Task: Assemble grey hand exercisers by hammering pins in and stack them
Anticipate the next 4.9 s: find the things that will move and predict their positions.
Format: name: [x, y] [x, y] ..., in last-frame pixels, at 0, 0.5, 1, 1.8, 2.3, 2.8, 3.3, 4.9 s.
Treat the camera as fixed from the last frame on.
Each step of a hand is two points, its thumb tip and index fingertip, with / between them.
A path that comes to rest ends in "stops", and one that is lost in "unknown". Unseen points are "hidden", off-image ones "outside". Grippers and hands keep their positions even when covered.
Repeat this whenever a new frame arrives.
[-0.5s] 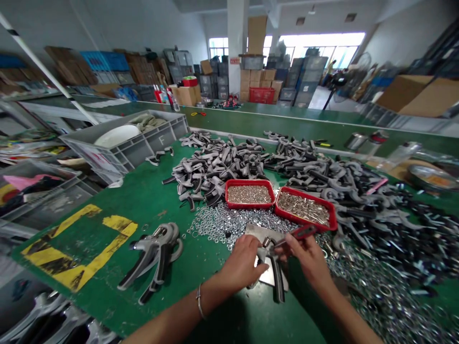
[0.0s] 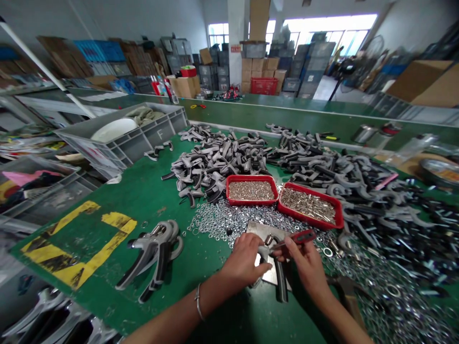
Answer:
red-handled screwdriver: [301, 238] [281, 225] [292, 229] [278, 228] [304, 236] hidden hidden [301, 234]
left hand: [269, 266]/[265, 248] [269, 264]/[265, 248] [268, 264]/[265, 248] [269, 264]/[265, 248] [267, 237]/[266, 235] [248, 191]/[245, 186] [261, 224]/[260, 226] [268, 247]/[267, 250]
right hand: [287, 239]/[289, 240] [276, 228]/[278, 236] [285, 233]/[286, 238] [275, 232]/[274, 237] [309, 236]/[311, 231] [255, 189]/[256, 184] [255, 188]/[257, 182] [274, 254]/[270, 255]

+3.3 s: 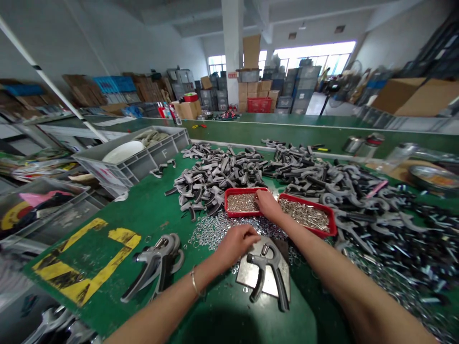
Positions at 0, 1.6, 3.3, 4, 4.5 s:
wooden-handled hammer: [342, 307] [342, 307] [309, 285] [309, 278] [316, 283]
left hand: [257, 234]/[257, 236] [265, 257]/[264, 260] [245, 205]/[242, 198] [268, 239]/[271, 239] [271, 239]/[270, 245]
right hand: [252, 199]/[254, 194] [271, 263]/[268, 265] [318, 307]/[309, 312] [313, 290]/[309, 308] [315, 292]/[309, 304]

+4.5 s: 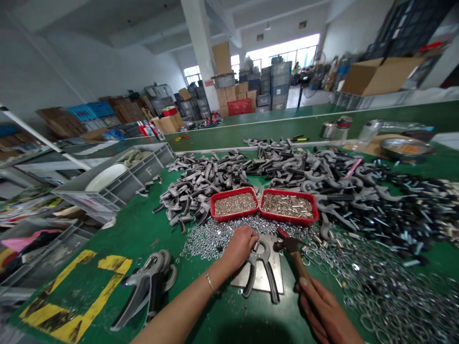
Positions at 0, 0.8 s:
wooden-handled hammer: [301, 269] [294, 261]

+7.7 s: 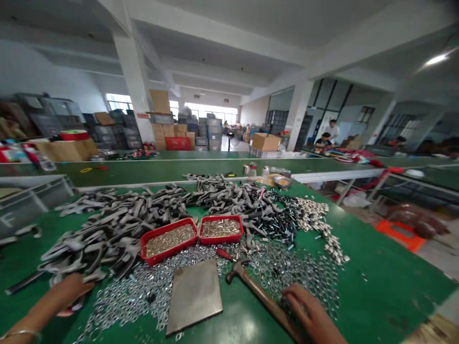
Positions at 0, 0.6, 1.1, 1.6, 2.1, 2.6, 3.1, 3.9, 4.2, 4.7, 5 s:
grey exerciser handle piece: hidden outside [125, 335] [170, 313] [177, 340] [184, 307] outside [180, 304] [179, 309] [181, 288] [208, 284]
metal spring: hidden hidden [227, 268] [193, 305] [198, 317] [201, 292] [199, 316] [171, 293] [171, 295] [171, 271] [202, 270]

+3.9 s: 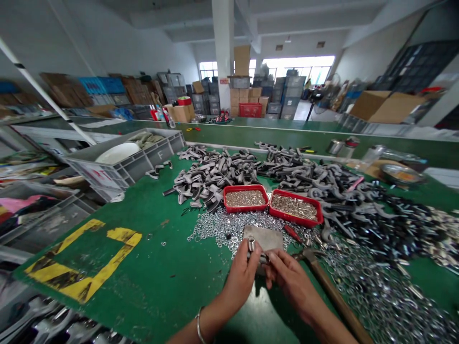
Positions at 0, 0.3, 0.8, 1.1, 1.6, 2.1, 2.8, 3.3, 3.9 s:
grey exerciser handle piece: [258, 258] [258, 262] [258, 245] [284, 257] [274, 263] [263, 266] [255, 262] [248, 263] [254, 266]
metal spring: [252, 246] [252, 247] [250, 228] [277, 241] [264, 241] [254, 245] [247, 243] [247, 254] [247, 251]
black-knobbed adjusting screw: hidden hidden hidden [392, 248] [291, 264] [280, 265] [269, 266] [259, 268] [261, 269]
left hand: [260, 249]/[259, 247] [259, 251]/[260, 247] [264, 231]/[264, 237] [291, 246]/[288, 253] [273, 244]/[275, 249] [261, 248]/[265, 253] [252, 248]/[256, 251] [252, 257]/[254, 259] [254, 255]/[254, 258]
right hand: [270, 255]/[264, 263] [265, 269]/[262, 264] [366, 259]/[353, 254] [392, 257]/[387, 251] [305, 273]/[291, 263] [284, 273]/[280, 266] [267, 273]/[265, 268] [259, 255]/[256, 285] [258, 272]/[258, 283]

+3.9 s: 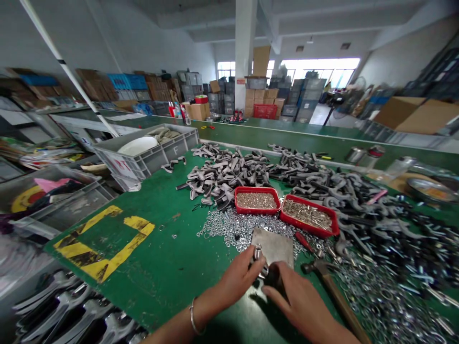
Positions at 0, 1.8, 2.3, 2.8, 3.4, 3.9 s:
wooden-handled hammer: [339, 296] [339, 296] [339, 296] [338, 289] [337, 281] [325, 270]
grey exerciser handle piece: [264, 270] [277, 259] hidden hidden [270, 248] [270, 249]
metal spring: [257, 254] [278, 247] hidden hidden [280, 244] [280, 244]
left hand: [265, 259]/[265, 263] [278, 258]/[281, 257] [297, 214]/[299, 217] [305, 213]/[306, 215] [269, 236]/[268, 238] [272, 236]/[269, 240]
right hand: [269, 277]/[267, 288] [290, 285]/[281, 295] unknown

